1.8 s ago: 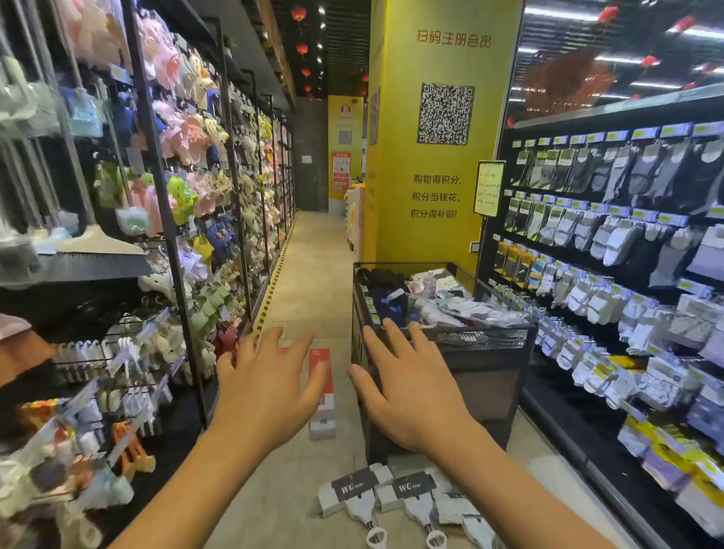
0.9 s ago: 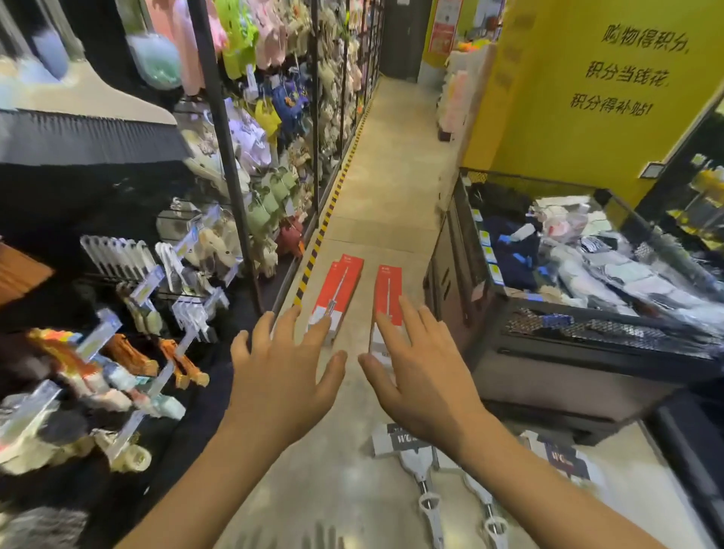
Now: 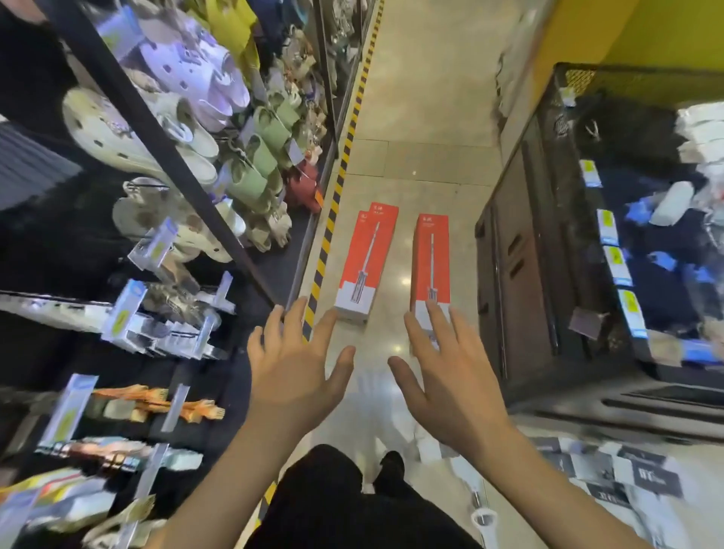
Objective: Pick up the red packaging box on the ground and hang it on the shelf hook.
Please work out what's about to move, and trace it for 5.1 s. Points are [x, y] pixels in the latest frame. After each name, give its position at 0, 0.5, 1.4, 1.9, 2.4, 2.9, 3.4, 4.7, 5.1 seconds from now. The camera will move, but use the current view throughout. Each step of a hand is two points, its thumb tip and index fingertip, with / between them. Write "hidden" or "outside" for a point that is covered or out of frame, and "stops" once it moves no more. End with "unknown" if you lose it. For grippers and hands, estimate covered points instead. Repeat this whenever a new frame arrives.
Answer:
red mop packaging box: [368, 259] [368, 259] [368, 259] [371, 252] [376, 252] [379, 159] [337, 31] [42, 271] outside
left hand: [346, 347]/[328, 317] [341, 215]/[330, 205] [364, 211]/[354, 220] [367, 260]/[346, 250] [367, 260]/[356, 256] [372, 168]/[354, 165] [332, 68]/[298, 56] [206, 323]/[96, 390] outside
right hand: [392, 356]/[408, 314] [382, 208]/[394, 201] [386, 201]/[389, 197] [376, 241]/[388, 248] [383, 237]/[387, 243] [387, 143]/[391, 146] [340, 21]/[351, 21] [166, 226]/[108, 214] unknown

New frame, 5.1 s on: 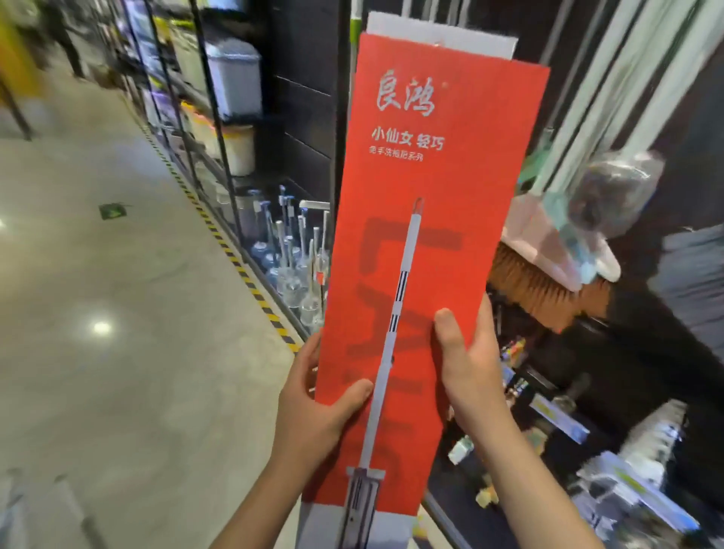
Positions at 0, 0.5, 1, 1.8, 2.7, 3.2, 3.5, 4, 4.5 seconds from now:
red mop packaging box: [403, 300] [251, 177] [187, 102] [130, 42] [160, 30] [164, 13] [177, 1] outside outside
left hand: [368, 386]/[333, 330] [246, 206]/[221, 194] [187, 131]/[165, 118] [135, 65]/[134, 60] [169, 48]/[172, 47] [172, 29]/[185, 30] [189, 17]/[195, 16] [197, 6]/[209, 4] [203, 5]/[215, 1]
right hand: [444, 307]/[456, 271] [262, 149]/[289, 135] [195, 77]/[223, 65] [140, 26]/[168, 18] [171, 20]/[189, 9] [175, 1]/outside outside outside outside

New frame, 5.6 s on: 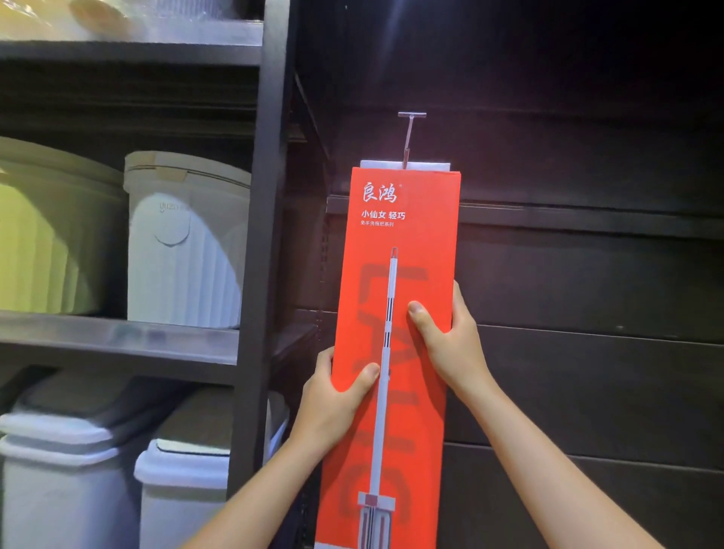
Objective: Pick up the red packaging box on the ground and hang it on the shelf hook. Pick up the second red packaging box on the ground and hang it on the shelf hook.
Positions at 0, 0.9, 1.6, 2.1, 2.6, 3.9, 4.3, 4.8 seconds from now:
red mop packaging box: [389, 351] [394, 363] [393, 346] [383, 339] [379, 400] hidden hidden hidden
left hand: [374, 368]/[351, 354] [383, 343]/[374, 346] [383, 344]/[370, 342] [382, 386]/[353, 364] outside unknown
right hand: [412, 302]/[426, 279] [406, 297]/[415, 288] [400, 307]/[420, 292] [412, 375]/[425, 367] outside unknown

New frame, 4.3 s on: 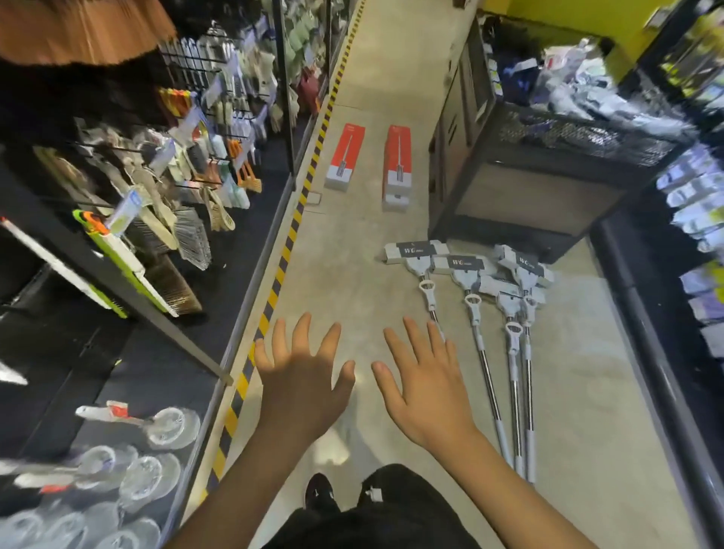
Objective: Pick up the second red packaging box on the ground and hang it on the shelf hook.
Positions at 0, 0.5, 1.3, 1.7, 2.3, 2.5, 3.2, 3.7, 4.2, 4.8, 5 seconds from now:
red mop packaging box: [398, 157] [398, 157] [398, 157] [398, 157] [398, 157] [398, 157] [398, 157] [397, 157] [393, 149] [407, 62] [422, 15]
left hand: [348, 367]/[332, 337] [367, 217]/[356, 208] [369, 87]/[363, 88] [370, 52]/[365, 56] [396, 20]/[391, 23] [401, 30]/[396, 35] [396, 126]/[389, 127] [399, 144]/[392, 153] [394, 139]/[390, 146] [407, 47]/[405, 54] outside/[421, 4]
right hand: [379, 360]/[386, 327] [393, 207]/[397, 205] [382, 83]/[385, 92] [385, 38]/[389, 56] [408, 18]/[412, 30] [414, 27]/[420, 40] [405, 131]/[417, 133] [399, 151]/[405, 155] [400, 146]/[402, 150] [409, 66]/[419, 68] [420, 22]/[437, 19]

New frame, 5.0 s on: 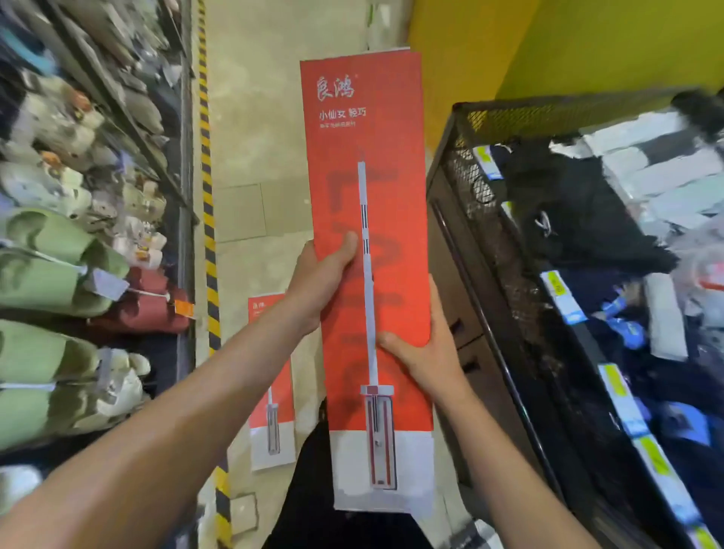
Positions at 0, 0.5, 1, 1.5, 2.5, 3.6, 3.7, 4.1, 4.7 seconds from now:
red mop packaging box: [371, 283] [558, 272] outside hidden hidden hidden hidden hidden hidden
left hand: [356, 233]/[355, 236] [586, 207]/[548, 169] outside unknown
right hand: [379, 333]/[419, 279] [515, 366]/[656, 316] unknown

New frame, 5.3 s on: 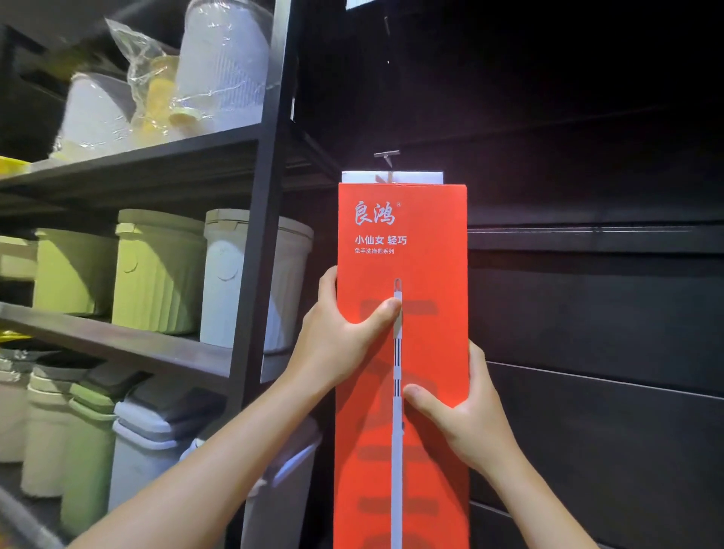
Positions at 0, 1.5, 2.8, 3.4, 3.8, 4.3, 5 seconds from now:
red mop packaging box: [400, 385] [400, 368] [406, 363] [403, 363] [406, 359] [398, 376] [388, 381]
left hand: [395, 302]/[359, 269] [398, 298]/[366, 265] [402, 296]/[360, 262] [390, 192]/[368, 165] [388, 190]/[376, 172] [374, 230]/[374, 224] [380, 367]/[365, 341]
right hand: [408, 395]/[442, 335] [406, 386]/[438, 326] [412, 387]/[439, 325] [407, 382]/[444, 325] [410, 386]/[446, 325] [400, 398]/[447, 341] [395, 374]/[432, 343]

